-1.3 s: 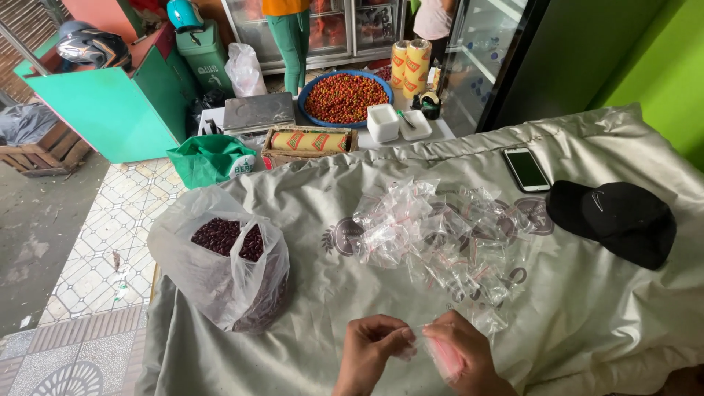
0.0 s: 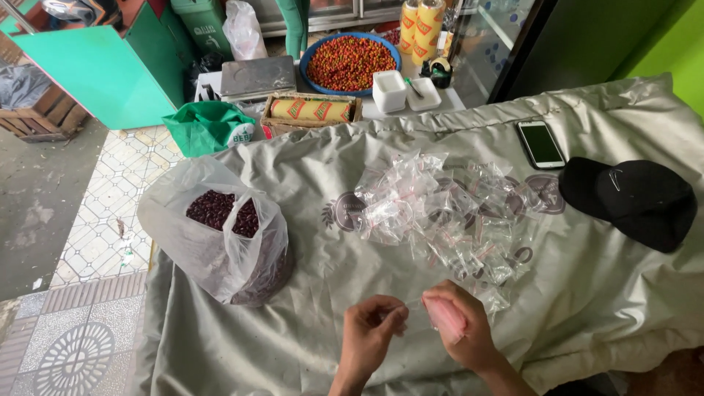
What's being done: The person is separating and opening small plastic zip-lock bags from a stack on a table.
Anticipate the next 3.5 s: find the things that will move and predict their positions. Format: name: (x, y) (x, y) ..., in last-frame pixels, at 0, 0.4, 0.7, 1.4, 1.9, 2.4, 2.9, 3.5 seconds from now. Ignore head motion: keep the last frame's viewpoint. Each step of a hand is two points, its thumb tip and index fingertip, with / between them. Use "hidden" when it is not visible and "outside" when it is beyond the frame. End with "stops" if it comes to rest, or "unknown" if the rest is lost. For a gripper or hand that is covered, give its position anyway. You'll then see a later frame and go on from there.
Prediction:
stack of small zip-lock bags: (444, 319) (433, 321) (426, 309) (323, 242) (229, 249) (266, 224) (225, 229) (239, 243)
single clear zip-lock bag: (411, 315) (402, 297) hidden hidden hidden hidden hidden hidden
large plastic bag of red beans: (220, 233) (220, 233) (220, 233) (220, 233) (211, 222) (232, 222) (222, 226) (229, 223)
left hand: (406, 309)/(406, 313) (383, 290)/(384, 292) (403, 303)/(403, 306) (272, 282)/(246, 256) (264, 277)/(255, 264) (219, 280)/(221, 273) (213, 287)/(220, 286) (228, 282)/(227, 281)
right hand: (437, 314)/(424, 298) (452, 285)/(435, 275) (449, 288)/(435, 275) (307, 236)/(315, 196) (232, 251)/(246, 262) (272, 223)/(273, 213) (199, 232)/(223, 220) (233, 216)/(246, 216)

